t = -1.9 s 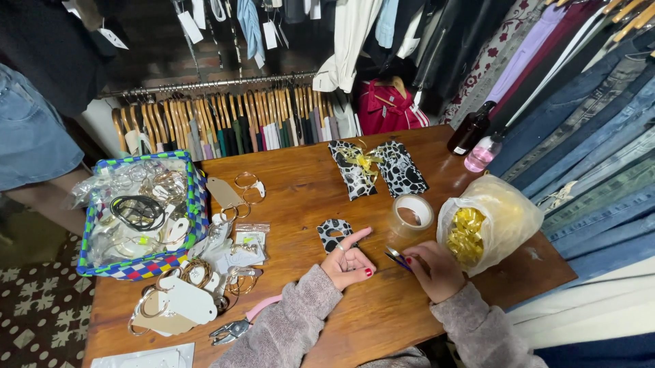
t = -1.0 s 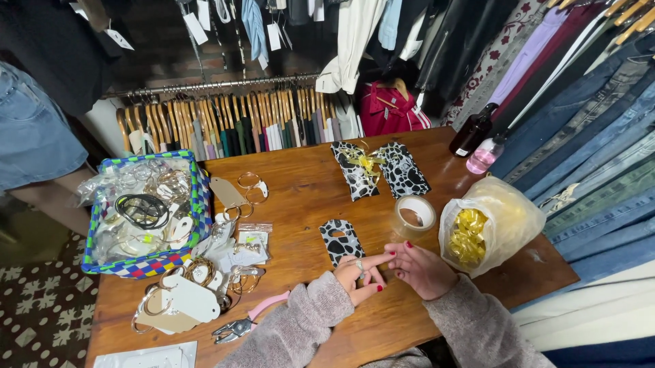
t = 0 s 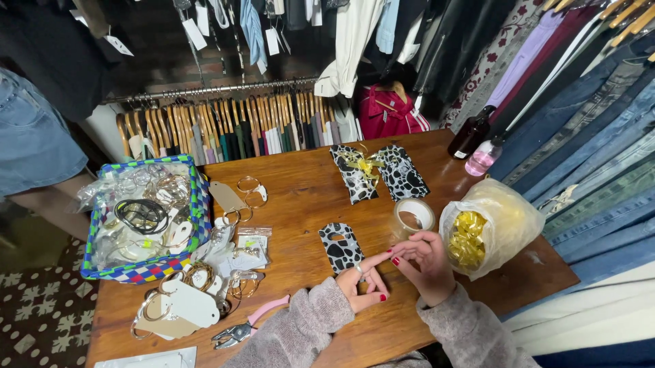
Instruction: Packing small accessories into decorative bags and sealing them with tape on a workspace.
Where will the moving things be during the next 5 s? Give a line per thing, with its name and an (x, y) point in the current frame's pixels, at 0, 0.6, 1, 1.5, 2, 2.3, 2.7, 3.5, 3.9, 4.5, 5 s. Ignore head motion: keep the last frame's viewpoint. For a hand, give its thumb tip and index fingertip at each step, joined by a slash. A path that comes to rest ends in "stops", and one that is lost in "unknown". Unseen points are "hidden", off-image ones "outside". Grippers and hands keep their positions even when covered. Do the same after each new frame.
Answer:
blue-handled thread snips: hidden (410, 267) (411, 266) (411, 266) (411, 269) (399, 261) hidden hidden (403, 257) stops
left hand: (385, 296)/(391, 254) (390, 300)/(388, 252) (383, 301)/(386, 261) (375, 298)/(390, 264) (375, 296)/(385, 252) (372, 292)/(383, 249) (374, 298)/(386, 252) (378, 302)/(384, 263) (384, 293)/(389, 263) (353, 277)/(393, 260) (375, 280)/(400, 287)
right hand: (396, 260)/(409, 242) (394, 257)/(407, 275) (396, 262)/(388, 253) (395, 261)/(395, 256) (394, 265)/(392, 258) (398, 268)/(398, 266) (398, 258)/(387, 258) (389, 261)/(387, 253) (394, 262)/(403, 246) (399, 260)/(411, 246) (404, 251)/(419, 247)

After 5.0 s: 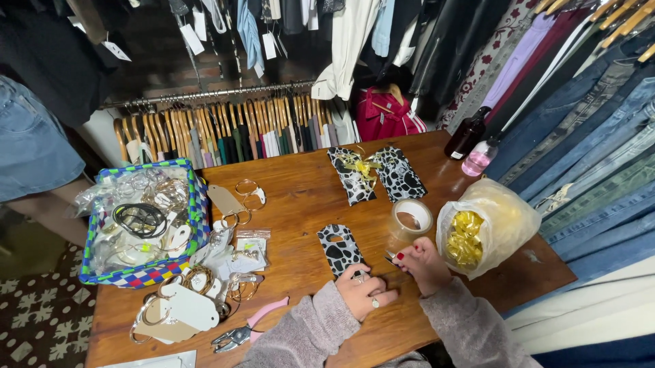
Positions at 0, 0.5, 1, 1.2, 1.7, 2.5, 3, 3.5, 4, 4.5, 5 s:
gold ribbon bow: hidden hidden hidden hidden hidden (360, 259) (361, 259) (363, 261) (359, 263) (373, 236) (351, 252)
left hand: (372, 285)/(397, 291) (367, 277)/(379, 287) (366, 275)/(384, 277) (368, 281)/(383, 292) (367, 282)/(364, 294) (363, 267)/(358, 250) (362, 265)/(361, 265) (362, 265)/(357, 264) (359, 264)/(353, 274) (340, 252)/(340, 236) (353, 277)/(333, 243)
right hand: (401, 255)/(416, 251) (417, 267)/(409, 266) (455, 237)/(439, 223) (466, 248)/(441, 214) (466, 230)/(449, 214) (378, 270)/(377, 266) (402, 269)/(395, 232) (370, 279)/(380, 255) (368, 266)/(374, 247) (382, 237)/(379, 238) (355, 249)/(357, 251)

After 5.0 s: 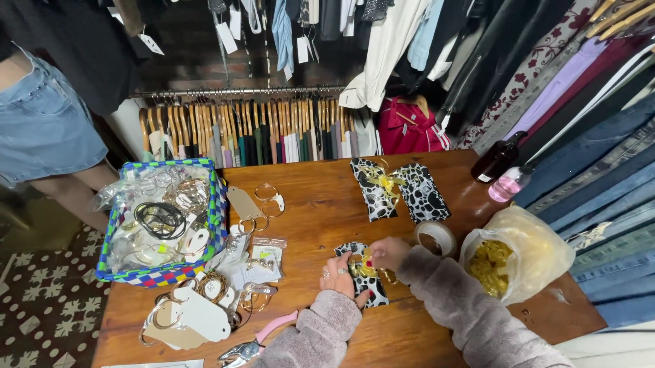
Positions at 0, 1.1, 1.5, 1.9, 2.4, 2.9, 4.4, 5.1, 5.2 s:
black-and-white spotted gift bag: (363, 277) (363, 277) (362, 267) (384, 208) stops
gold ribbon bow: (366, 266) (368, 263) (371, 261) (399, 212) (394, 196) stops
black-and-white spotted gift bag: (423, 192) (423, 192) (423, 192) (423, 192) (418, 190) (409, 189) (422, 197) (409, 204) (410, 206)
left hand: (366, 292)/(348, 254) (364, 292)/(351, 263) (372, 280)/(351, 255) (365, 273)/(352, 254) (367, 274)/(355, 256) (366, 275)/(356, 255) (367, 280)/(360, 261) (366, 282)/(361, 261) (362, 285)/(360, 261)
right hand: (370, 263)/(373, 265) (372, 263)/(369, 253) (371, 255)/(372, 248) (401, 204)/(394, 193) (428, 181)/(425, 170) (432, 192)/(428, 181) (428, 177)/(432, 172) (409, 196)/(411, 179) (409, 197)/(411, 178)

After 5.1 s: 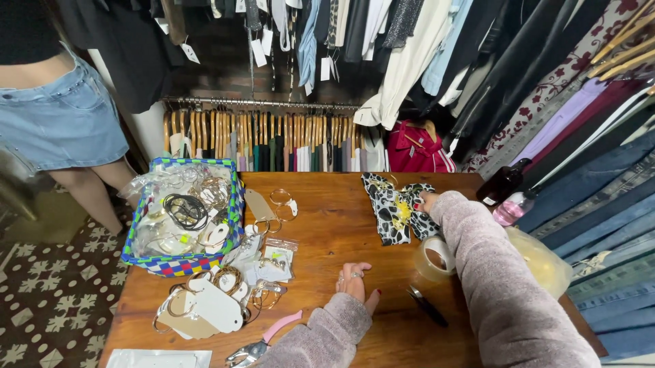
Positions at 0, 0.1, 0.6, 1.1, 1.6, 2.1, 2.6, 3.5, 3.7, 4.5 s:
black-and-white spotted gift bag: (422, 212) (423, 214) (440, 205) (422, 269) (399, 291) (397, 290) (392, 296) (398, 296) (417, 306) (393, 289)
left hand: (373, 290)/(369, 268) (369, 293)/(368, 269) (375, 290)/(368, 271) (362, 265)/(361, 253) (364, 270)/(361, 262) (369, 271)/(356, 256) (371, 272)/(364, 270) (380, 272)/(375, 270) (377, 267)/(368, 279) (399, 298)/(367, 252)
right hand: (418, 210)/(420, 194) (418, 210)/(420, 193) (438, 187)/(451, 178) (410, 253)/(412, 230) (372, 274)/(377, 255) (375, 273)/(384, 249) (373, 274)/(373, 262) (381, 275)/(383, 273) (381, 273)/(378, 273) (381, 277)/(385, 284)

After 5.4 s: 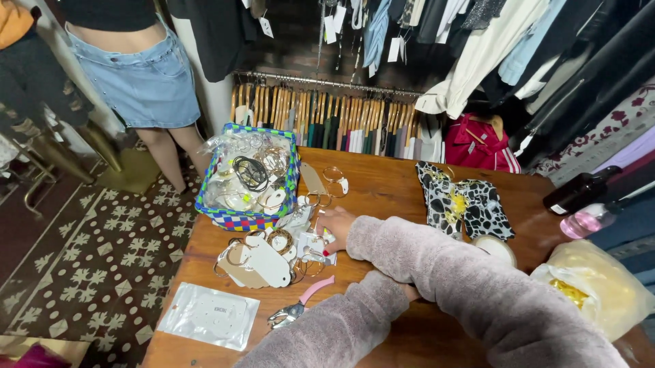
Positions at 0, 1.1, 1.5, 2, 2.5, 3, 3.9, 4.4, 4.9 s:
black-and-white spotted gift bag: hidden (420, 264) (422, 264) (415, 257) (418, 252) (430, 275) (420, 299) (411, 285) (418, 285)
earring card in clear packet: (317, 245) (458, 251) (444, 253) (430, 238) (426, 233) hidden hidden hidden hidden
left hand: (414, 278)/(401, 248) (417, 279)/(405, 248) (418, 282)/(408, 250) (416, 270)/(402, 242) (429, 266)/(406, 239) (422, 258)/(417, 254) (415, 257)/(408, 256) (398, 242)/(394, 243) (409, 260)/(428, 251)
right hand: (325, 256)/(322, 235) (462, 256)/(462, 237) (439, 263)/(444, 236) (426, 248)/(425, 228) (436, 244)/(438, 245) (436, 263)/(436, 252) (434, 274)/(432, 272) (407, 278)/(418, 245) (418, 263)/(420, 253)

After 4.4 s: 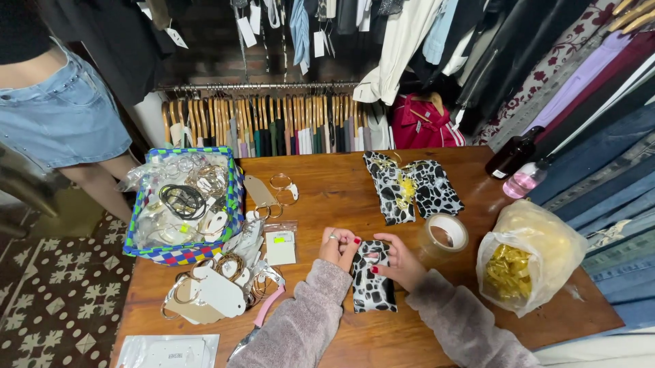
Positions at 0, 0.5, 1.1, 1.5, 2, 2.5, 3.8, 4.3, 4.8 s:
piece of clear tape: hidden (377, 249) (379, 256) (387, 256) (389, 259) (391, 259) (386, 263) (385, 259) (386, 256)
left hand: (356, 237)/(353, 239) (367, 253)/(384, 241) (378, 261)/(371, 225) (377, 255)/(385, 247) (394, 282)/(388, 278) (381, 258)/(385, 249) (379, 259)/(382, 262) (382, 260)/(385, 252) (380, 259)/(386, 250)
right hand: (370, 270)/(376, 235) (378, 253)/(378, 243) (383, 254)/(380, 251) (401, 251)/(393, 249) (395, 254)/(387, 248) (401, 255)/(399, 251) (392, 264)/(385, 264) (387, 260)/(389, 261) (391, 258)/(389, 255)

